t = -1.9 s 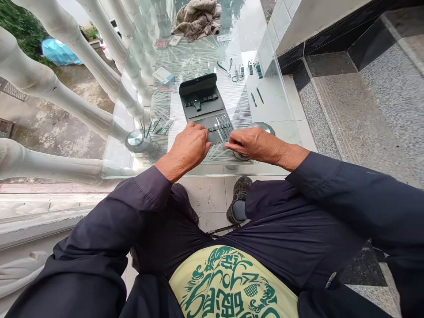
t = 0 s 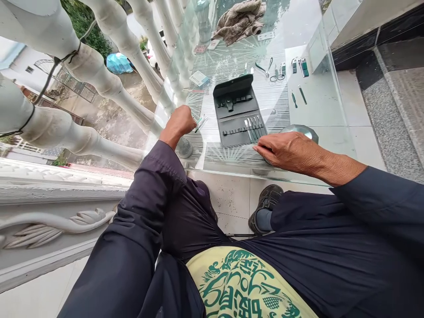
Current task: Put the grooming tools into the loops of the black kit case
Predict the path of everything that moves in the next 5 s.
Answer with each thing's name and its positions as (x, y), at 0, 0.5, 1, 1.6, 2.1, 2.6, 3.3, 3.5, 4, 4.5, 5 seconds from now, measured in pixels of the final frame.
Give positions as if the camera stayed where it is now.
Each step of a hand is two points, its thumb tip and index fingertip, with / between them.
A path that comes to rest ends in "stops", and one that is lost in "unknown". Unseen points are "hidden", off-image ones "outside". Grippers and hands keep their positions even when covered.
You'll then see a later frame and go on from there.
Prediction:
thin dark manicure pick: hidden hidden hidden (219, 117) (224, 126) (224, 127) (224, 131) (224, 133) (224, 134) stops
right hand: (257, 149)/(268, 154) (258, 151)/(270, 154) (258, 149)/(266, 153) (249, 149)/(244, 152) (246, 156)/(236, 157) stops

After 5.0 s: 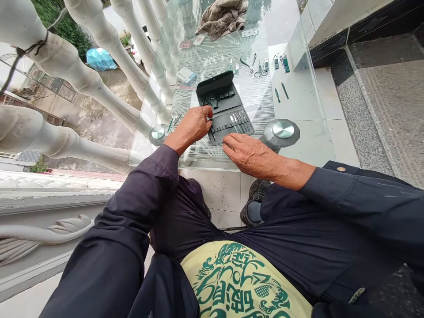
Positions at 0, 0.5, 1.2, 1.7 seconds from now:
left hand: (210, 123)/(213, 121) (212, 125)/(214, 123) (169, 127)/(167, 119) unknown

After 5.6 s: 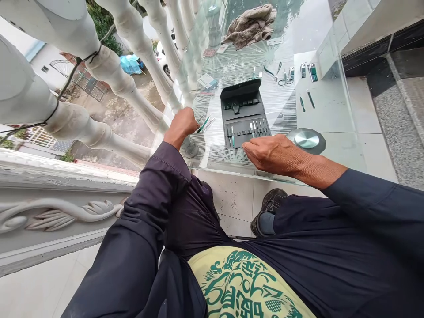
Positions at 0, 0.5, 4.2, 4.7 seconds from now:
green-handled manicure tool: hidden (219, 112) (233, 135) (233, 132)
right hand: (254, 150)/(255, 156) (254, 144)/(255, 150) (238, 145)/(247, 147) (237, 140)/(250, 146)

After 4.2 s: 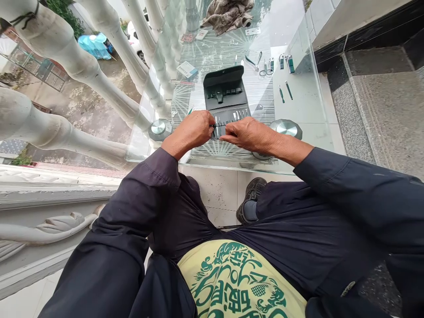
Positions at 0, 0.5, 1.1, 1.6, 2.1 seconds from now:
teal-handled manicure tool: hidden hidden (187, 115) (187, 104) (230, 105)
right hand: (222, 139)/(231, 140) (222, 133)/(234, 140) (234, 131)/(246, 139) (236, 130)/(246, 138) (237, 129)/(229, 120)

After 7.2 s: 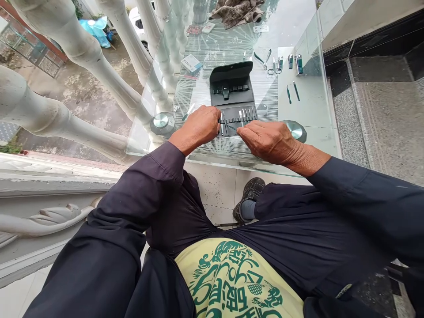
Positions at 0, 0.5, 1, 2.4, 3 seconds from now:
right hand: (248, 135)/(245, 139) (243, 141)/(239, 144) (241, 140)/(236, 142) (241, 134)/(231, 127) (244, 139)/(230, 129)

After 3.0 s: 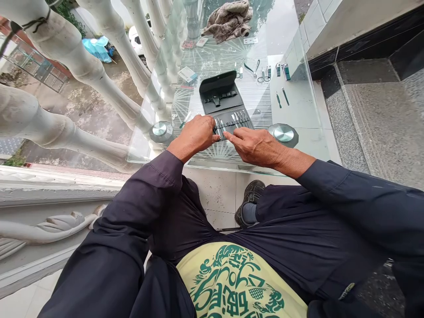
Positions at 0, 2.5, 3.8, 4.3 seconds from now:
flat metal nail file: (185, 120) (191, 120) (200, 106) (242, 114)
left hand: (220, 138)/(215, 132) (184, 125)/(183, 122) (198, 120)/(194, 122) (236, 125)/(235, 124)
right hand: (240, 143)/(226, 135) (247, 134)/(241, 137) unknown

